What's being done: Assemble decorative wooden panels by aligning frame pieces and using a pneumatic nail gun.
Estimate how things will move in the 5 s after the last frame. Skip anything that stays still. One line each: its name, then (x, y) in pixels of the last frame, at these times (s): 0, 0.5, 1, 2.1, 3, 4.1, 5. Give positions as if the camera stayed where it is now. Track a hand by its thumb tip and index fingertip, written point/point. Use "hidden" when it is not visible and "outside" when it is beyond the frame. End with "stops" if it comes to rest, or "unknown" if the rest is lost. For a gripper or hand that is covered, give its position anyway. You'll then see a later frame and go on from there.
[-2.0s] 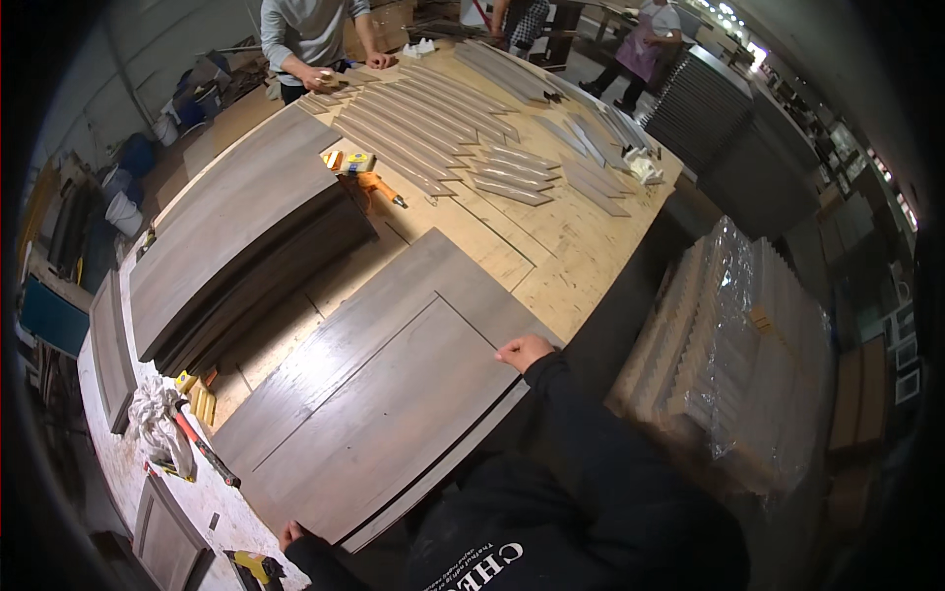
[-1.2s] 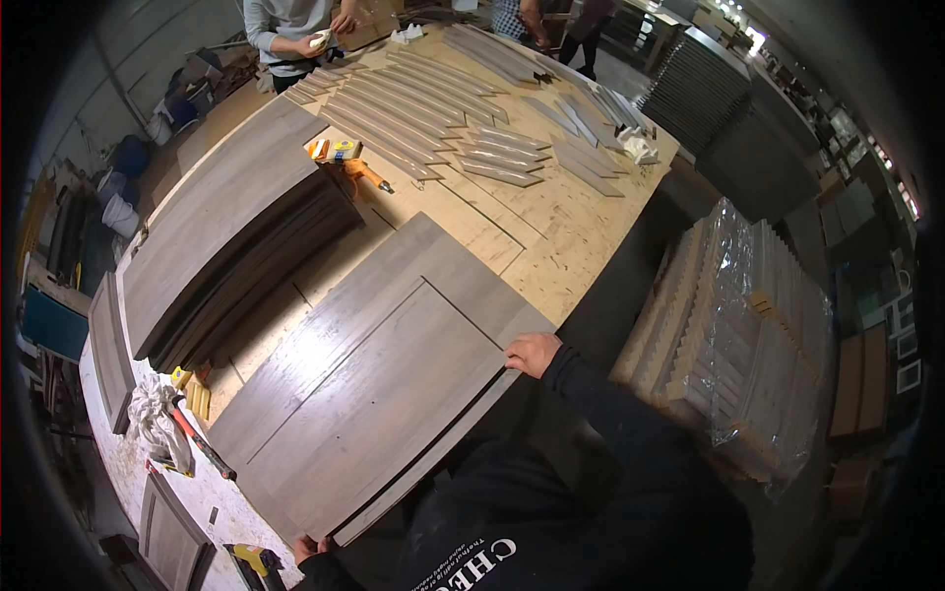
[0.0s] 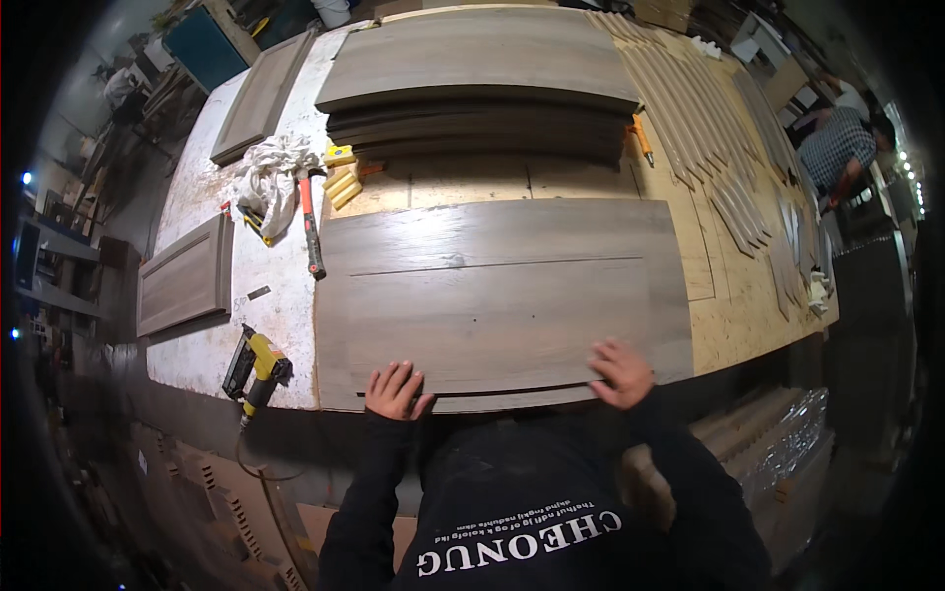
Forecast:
yellow pneumatic nail gun: (257, 371) (257, 371) (257, 371) (257, 371) (252, 358) (236, 374) (330, 417)
left hand: (426, 396)/(415, 373) (365, 281)/(358, 277) (399, 203)/(395, 198) (280, 416)/(270, 410) (250, 414)/(224, 395) (244, 422)/(220, 386) (330, 435)/(326, 410)
right hand: (598, 384)/(597, 360) (640, 269)/(648, 260) (505, 255)/(518, 257) (323, 383)/(326, 384) (288, 365)/(292, 366) (256, 430)/(248, 402) (415, 305)/(424, 274)

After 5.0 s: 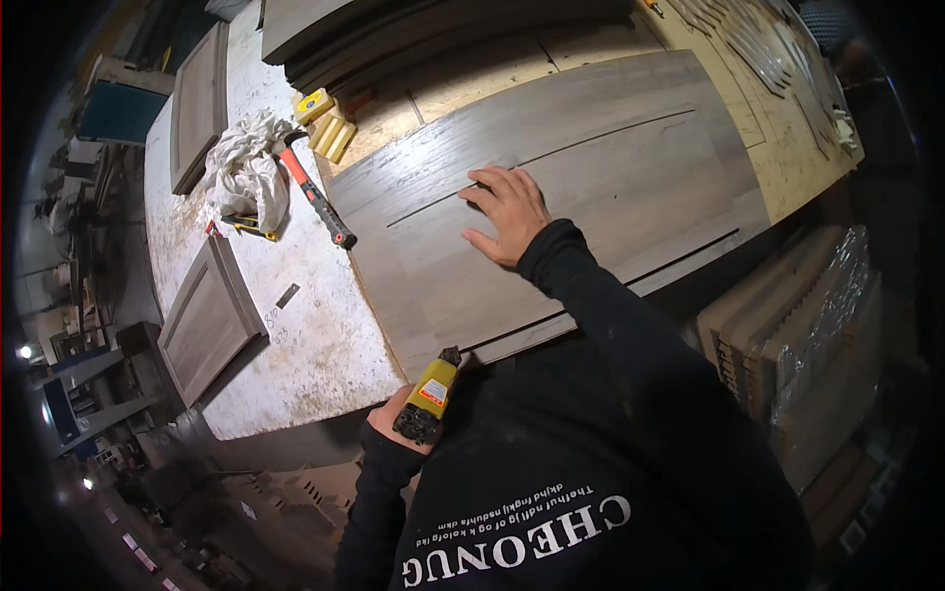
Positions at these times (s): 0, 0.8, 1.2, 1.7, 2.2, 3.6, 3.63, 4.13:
yellow pneumatic nail gun: (428, 397) (442, 387) (436, 388) (415, 378) (406, 376) (385, 323) (385, 322) (356, 265)
left hand: (436, 417)/(421, 392) (449, 408)/(431, 393) (440, 412)/(423, 394) (419, 398)/(406, 379) (413, 396)/(399, 375) (392, 345)/(377, 327) (392, 345)/(377, 327) (366, 279)/(358, 265)

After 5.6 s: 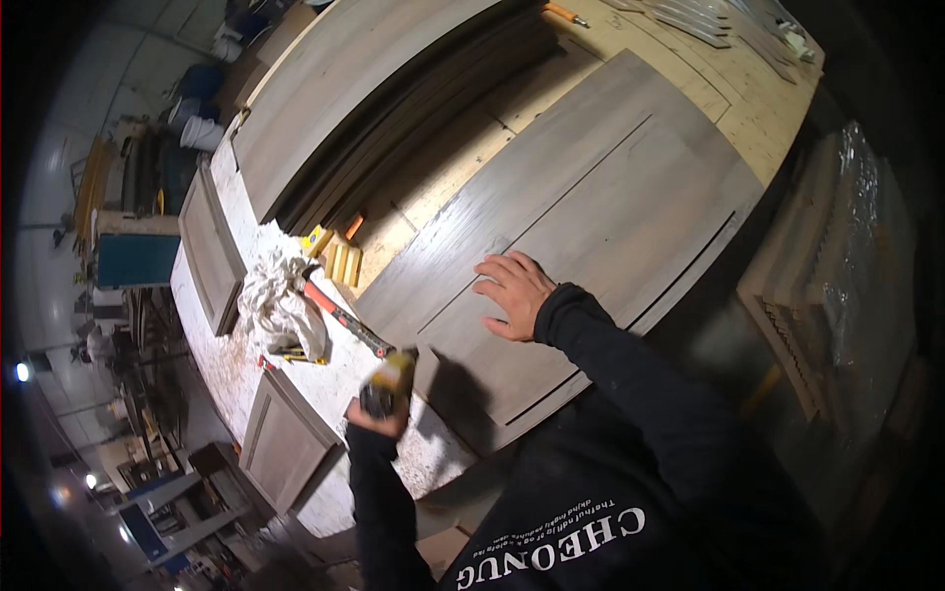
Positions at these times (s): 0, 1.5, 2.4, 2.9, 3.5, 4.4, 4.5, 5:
framed grey wooden door panel: (594, 273) (576, 264) (604, 251) (615, 237) (616, 241) (616, 235) stops
yellow pneumatic nail gun: (388, 384) (589, 375) (706, 262) (698, 259) (696, 224) (648, 166) (640, 157) (638, 173)
left hand: (403, 396)/(394, 378) (613, 383)/(590, 383) (723, 278)/(700, 269) (716, 271)/(691, 265) (719, 241)/(693, 232) (670, 184)/(643, 173) (661, 172)/(639, 169) (651, 188)/(631, 168)
right hand: (491, 319)/(482, 286) (688, 195)/(678, 178) (680, 201)/(670, 183) (683, 200)/(674, 185) (693, 209)/(683, 195) (680, 199)/(675, 186) (670, 187)/(665, 173) (670, 185)/(664, 174)

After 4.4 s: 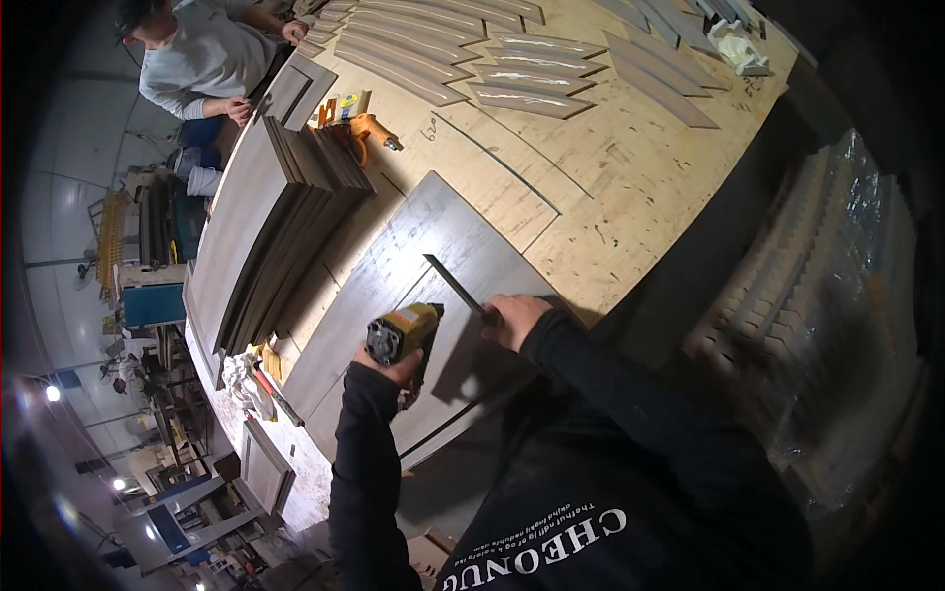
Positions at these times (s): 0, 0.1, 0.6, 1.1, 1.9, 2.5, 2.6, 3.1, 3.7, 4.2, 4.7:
yellow pneumatic nail gun: (403, 334) (406, 316) (419, 314) (376, 297) (390, 285) (392, 286) (391, 286) (391, 288) (390, 290) (373, 290) (344, 325)
left hand: (417, 353)/(406, 336) (420, 336)/(411, 327) (426, 342)/(420, 317) (390, 322)/(386, 319) (406, 312)/(401, 298) (407, 312)/(402, 299) (407, 310)/(401, 303) (407, 314)/(401, 300) (408, 313)/(401, 304) (390, 308)/(384, 297) (396, 328)/(387, 337)

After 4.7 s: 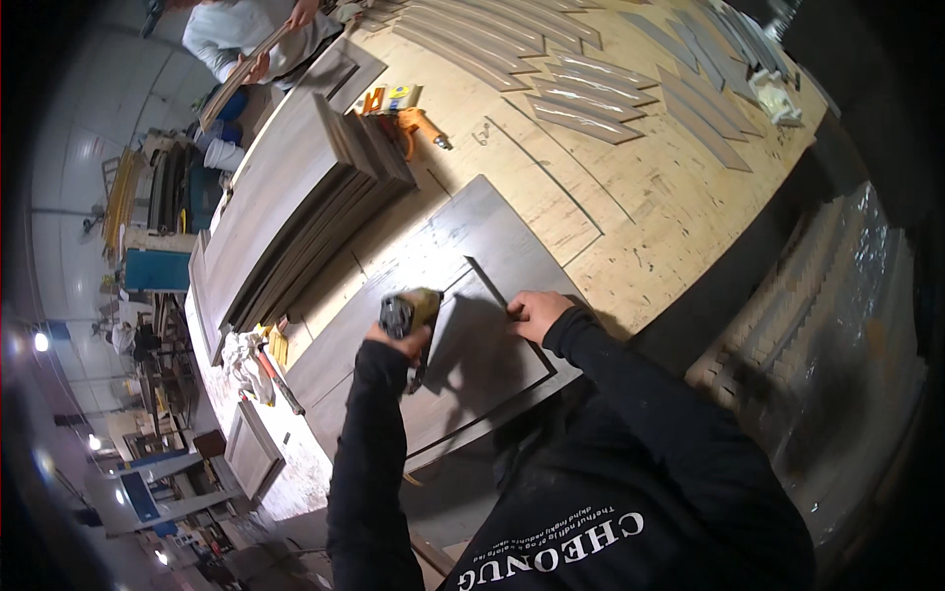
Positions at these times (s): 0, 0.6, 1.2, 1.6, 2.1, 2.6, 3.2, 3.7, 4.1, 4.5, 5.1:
framed grey wooden door panel: (440, 366) (444, 378) (444, 378) (444, 378) (444, 378) (439, 379) (356, 376) (356, 363) (371, 401) (370, 383) (355, 367)
yellow pneumatic nail gun: (411, 316) (334, 408) (346, 352) (352, 356) (299, 472) (294, 466) stops
left hand: (428, 327)/(416, 335) (359, 427)/(350, 412) (362, 371)/(360, 366) (376, 373)/(370, 367) (320, 473)/(308, 472) (353, 413)/(336, 416) (286, 438)/(290, 425) (283, 437)/(284, 424) (282, 449)/(286, 433) (313, 426)/(305, 409) (291, 418)/(289, 411)
right hand: (513, 330)/(518, 310) (431, 288)/(425, 269) (435, 284)/(434, 267) (442, 283)/(436, 266) (506, 267)/(524, 240) (522, 267)/(560, 248) (484, 300)/(501, 272) (460, 315)/(478, 294) (530, 301)/(528, 295) (458, 324)/(522, 261) (492, 301)/(501, 280)

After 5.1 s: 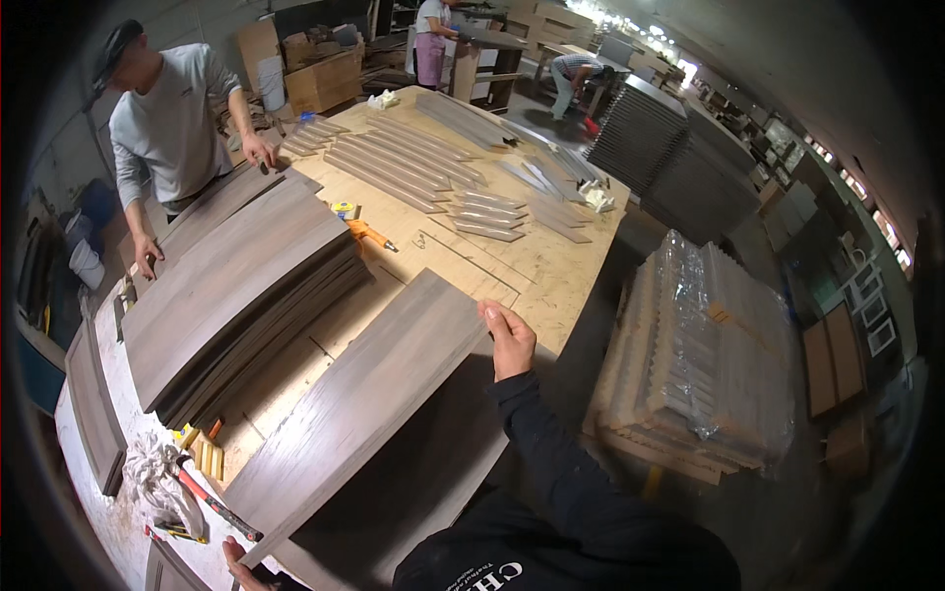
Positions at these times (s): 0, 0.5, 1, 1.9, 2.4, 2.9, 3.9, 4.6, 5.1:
framed grey wooden door panel: (369, 414) (322, 444) (331, 449) outside hidden hidden hidden hidden hidden
flat grey wooden panel: (229, 293) (229, 293) (229, 293) (229, 293) (214, 285) (211, 342) (372, 421) (389, 414) (429, 376)
short mitred wooden trim strip: (487, 232) (487, 232) (487, 232) (487, 232) (487, 232) (487, 232) (487, 232) (487, 232) (481, 256)
left hand: (240, 556)/(232, 550) (226, 560)/(228, 534) (282, 538)/(284, 537) unknown
right hand: (488, 311)/(486, 301) (504, 301)/(504, 289) (430, 351)/(431, 322) outside/(190, 562) (205, 374)/(179, 333) (268, 412)/(284, 360) (482, 368)/(495, 348) (501, 270)/(515, 250) (486, 288)/(483, 298)

